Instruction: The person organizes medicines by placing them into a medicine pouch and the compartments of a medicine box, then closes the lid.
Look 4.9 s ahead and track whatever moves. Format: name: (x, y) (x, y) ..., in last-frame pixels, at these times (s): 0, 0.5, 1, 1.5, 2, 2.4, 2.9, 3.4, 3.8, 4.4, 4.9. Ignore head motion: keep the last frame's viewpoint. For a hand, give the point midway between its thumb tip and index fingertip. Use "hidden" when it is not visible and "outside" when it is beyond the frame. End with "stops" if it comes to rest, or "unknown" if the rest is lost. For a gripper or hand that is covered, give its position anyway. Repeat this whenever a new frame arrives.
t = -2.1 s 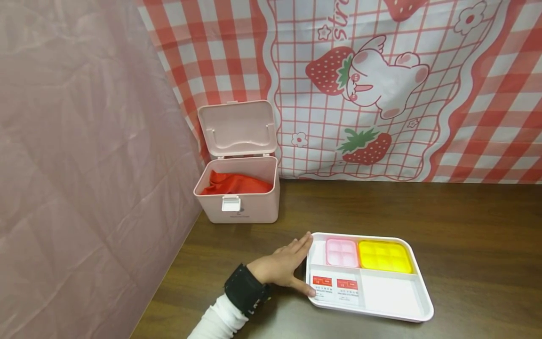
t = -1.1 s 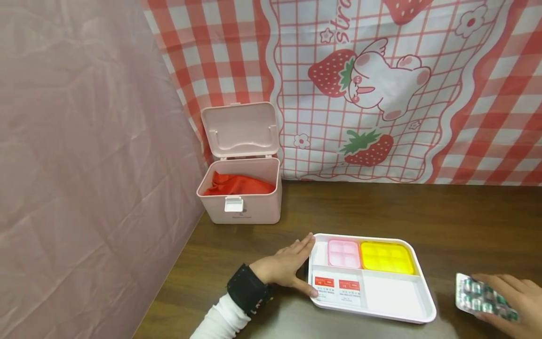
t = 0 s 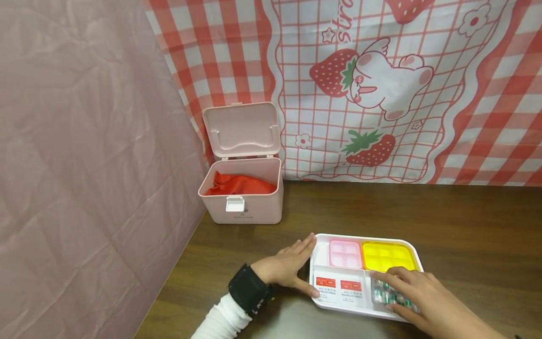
blister pack of green and white capsules: (394, 294) (395, 296) (389, 297) (395, 301) (395, 301) (395, 301) (391, 291) (370, 247) (328, 207) (268, 183) (257, 181)
white compartment tray: (370, 277) (370, 277) (370, 277) (370, 277) (370, 277) (371, 277) (365, 268) (344, 229) (304, 192) (248, 171) (240, 169)
right hand: (382, 294) (384, 297) (385, 302) (410, 280) (426, 273) (424, 281) (419, 272) (399, 229) (356, 191) (292, 171) (279, 172)

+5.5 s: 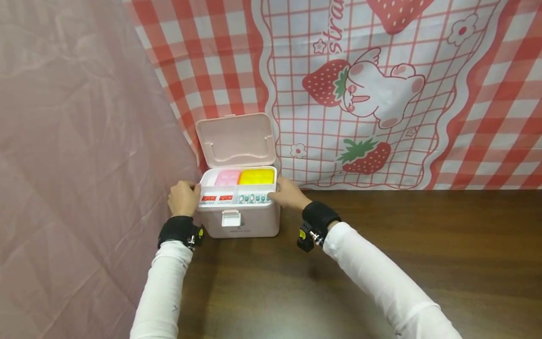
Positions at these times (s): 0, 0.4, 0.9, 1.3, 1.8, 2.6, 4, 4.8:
blister pack of green and white capsules: (253, 199) (255, 200) (255, 200) (256, 201) (263, 205) (290, 225) (414, 287) (430, 291)
white compartment tray: (238, 187) (239, 189) (239, 189) (240, 190) (245, 194) (268, 212) (383, 260) (400, 266)
pink medicine box with hinged lid: (240, 201) (240, 201) (241, 202) (242, 203) (247, 207) (272, 228) (383, 272) (396, 273)
left hand: (204, 184) (206, 187) (209, 189) (208, 191) (213, 196) (232, 212) (318, 241) (335, 226)
right hand: (275, 191) (275, 191) (279, 183) (280, 184) (288, 189) (315, 208) (453, 266) unknown

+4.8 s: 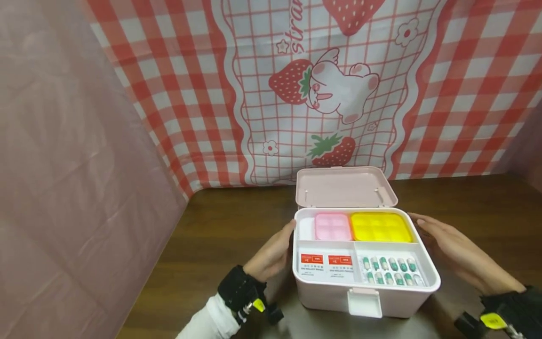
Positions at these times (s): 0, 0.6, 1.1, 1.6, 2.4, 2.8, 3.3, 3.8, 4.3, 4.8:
left hand: (306, 219) (309, 195) (307, 188) (302, 175) (295, 177) (297, 215) (303, 247) (305, 253) (338, 281) (352, 299)

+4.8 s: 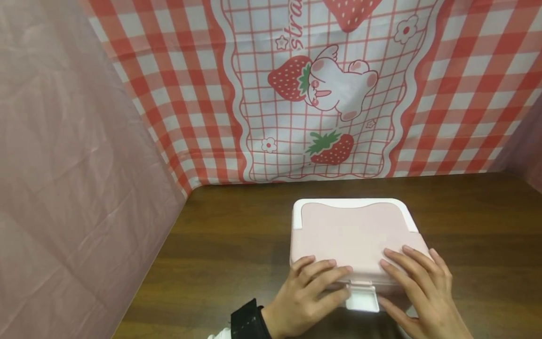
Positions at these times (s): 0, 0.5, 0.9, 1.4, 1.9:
right hand: (384, 283) (380, 293) (380, 294) (380, 289) (378, 288)

